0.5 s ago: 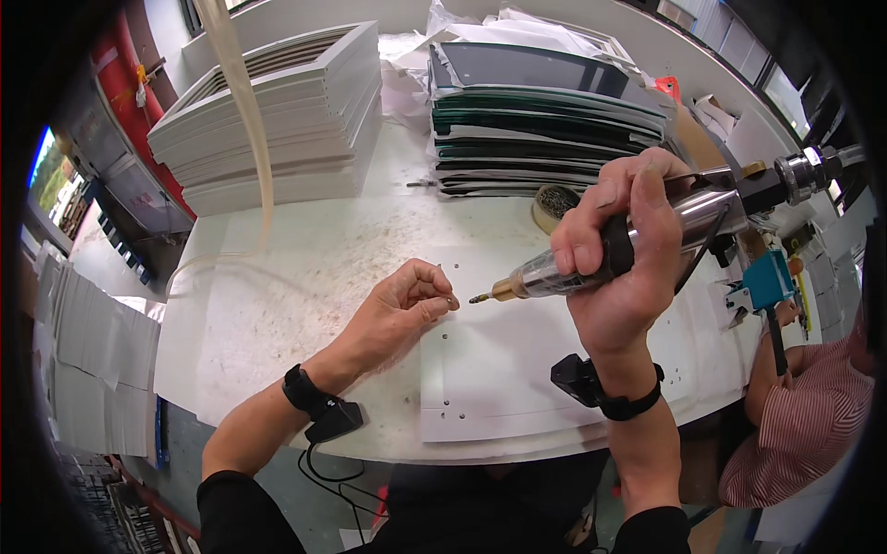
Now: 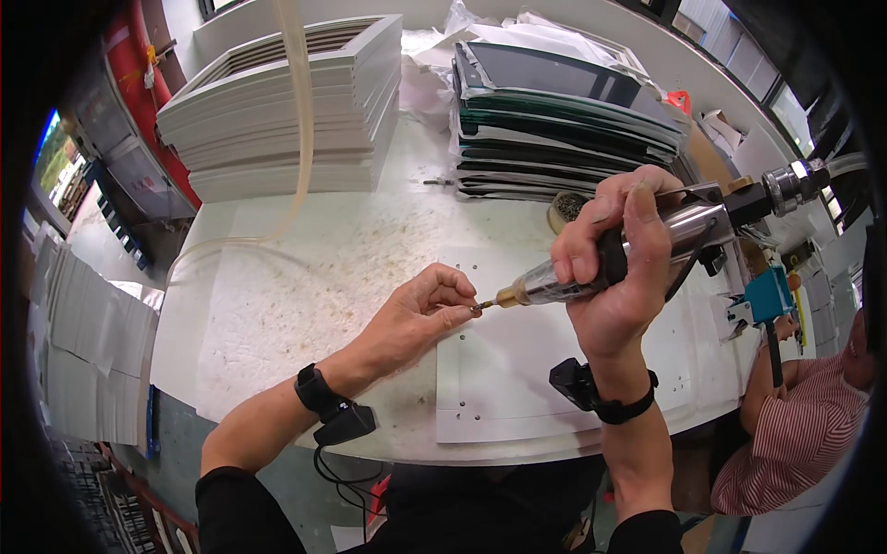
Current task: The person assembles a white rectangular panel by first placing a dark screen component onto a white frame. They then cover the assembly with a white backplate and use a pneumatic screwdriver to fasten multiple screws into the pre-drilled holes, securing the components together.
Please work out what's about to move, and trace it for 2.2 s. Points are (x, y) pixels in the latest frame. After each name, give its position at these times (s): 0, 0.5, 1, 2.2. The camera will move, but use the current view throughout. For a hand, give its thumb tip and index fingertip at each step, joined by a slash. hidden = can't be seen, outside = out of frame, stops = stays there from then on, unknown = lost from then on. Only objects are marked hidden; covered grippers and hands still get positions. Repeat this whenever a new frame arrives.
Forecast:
pneumatic screwdriver: (663, 238) (570, 159) (538, 153) (313, 245)
small metal screw: (475, 309) (464, 275) (464, 274) hidden
left hand: (468, 314)/(468, 294) (454, 281)/(461, 263) (447, 280)/(459, 258) (445, 315)/(450, 268)
right hand: (644, 186)/(622, 199) (514, 130)/(516, 150) (478, 139)/(482, 158) (309, 258)/(307, 240)

